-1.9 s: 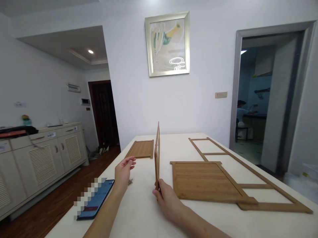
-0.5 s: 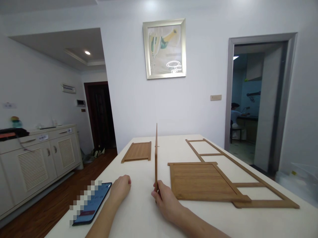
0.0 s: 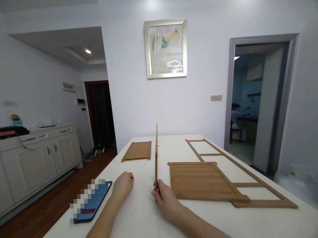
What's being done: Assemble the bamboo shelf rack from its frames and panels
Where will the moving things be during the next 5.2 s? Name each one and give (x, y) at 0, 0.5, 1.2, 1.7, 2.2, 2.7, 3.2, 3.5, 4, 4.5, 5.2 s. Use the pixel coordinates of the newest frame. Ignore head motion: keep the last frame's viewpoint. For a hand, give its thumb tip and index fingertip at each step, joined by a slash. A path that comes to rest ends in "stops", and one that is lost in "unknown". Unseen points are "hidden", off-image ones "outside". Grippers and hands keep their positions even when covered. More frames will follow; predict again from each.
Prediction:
small brass screw: hidden hidden hidden hidden hidden (150, 183) (155, 179) (155, 179) (156, 181) (157, 180) hidden
left hand: (131, 179)/(133, 181) (143, 176)/(145, 174) (145, 148)/(144, 148) (158, 153)/(153, 147) (148, 162)/(150, 157) (153, 175)/(150, 175) (156, 179)/(153, 177) (157, 180)/(153, 178) (158, 179)/(155, 178) (158, 178)/(157, 176) (158, 169)/(158, 165)
right hand: (155, 190)/(154, 189) (156, 195)/(154, 188) (157, 197)/(156, 191) (157, 197)/(156, 192) (157, 197)/(156, 191) (157, 186)/(155, 182) (157, 184)/(156, 182) (158, 184)/(157, 182) (157, 184)/(157, 182) (157, 184)/(156, 180) (157, 189)/(156, 187)

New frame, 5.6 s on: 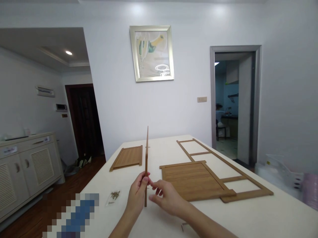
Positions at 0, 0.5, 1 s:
left hand: (147, 175)/(150, 173) (145, 177)/(147, 174) (141, 175)/(143, 173)
right hand: (152, 193)/(150, 186) (206, 171)/(211, 171) (205, 163)/(208, 165)

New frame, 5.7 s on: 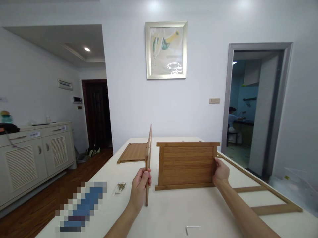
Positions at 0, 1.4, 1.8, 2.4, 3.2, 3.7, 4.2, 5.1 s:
left hand: (148, 170)/(150, 171) (156, 155)/(151, 142) (156, 156)/(154, 143) (156, 156)/(152, 142) (157, 156)/(152, 142) (154, 153)/(150, 142) (153, 157)/(148, 145) (151, 195)/(153, 184)

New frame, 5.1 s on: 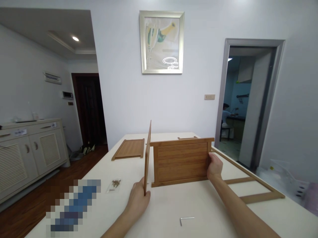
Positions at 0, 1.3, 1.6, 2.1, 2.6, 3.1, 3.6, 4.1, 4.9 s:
left hand: (147, 190)/(148, 180) (142, 186)/(142, 175) (143, 186)/(143, 174) (143, 186)/(142, 174) (143, 185)/(142, 173) (143, 189)/(145, 175) (147, 187)/(149, 177) (150, 185)/(152, 175) (155, 148)/(147, 138)
right hand: (210, 152)/(207, 154) (199, 153)/(199, 150) (199, 153)/(198, 149) (199, 153)/(199, 149) (199, 153)/(199, 148) (199, 153)/(199, 149) (205, 152)/(204, 155) (209, 152)/(208, 157) (210, 153)/(209, 158)

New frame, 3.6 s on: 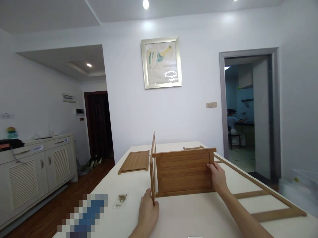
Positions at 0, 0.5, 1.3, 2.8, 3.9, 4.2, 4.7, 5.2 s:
left hand: (152, 203)/(154, 192) (155, 201)/(157, 189) (157, 161)/(150, 151) (150, 178)/(152, 172) (144, 182)/(143, 176) (148, 194)/(146, 185) (185, 230)/(189, 226) (192, 237)/outside
right hand: (209, 163)/(207, 166) (212, 163)/(212, 169) (213, 164)/(212, 169) (210, 163)/(210, 168) (179, 159)/(176, 151) stops

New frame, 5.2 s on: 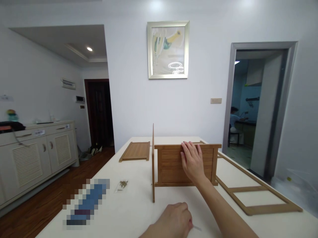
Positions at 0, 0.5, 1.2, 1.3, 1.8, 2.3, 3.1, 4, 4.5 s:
silver hex key: (194, 227) (139, 152) (142, 148) (144, 148) stops
left hand: (190, 223)/(190, 224) (138, 157)/(140, 156) (140, 150)/(142, 150) (142, 148)/(144, 149) (145, 148)/(147, 149) (146, 148)/(148, 148) (140, 149)/(144, 146) stops

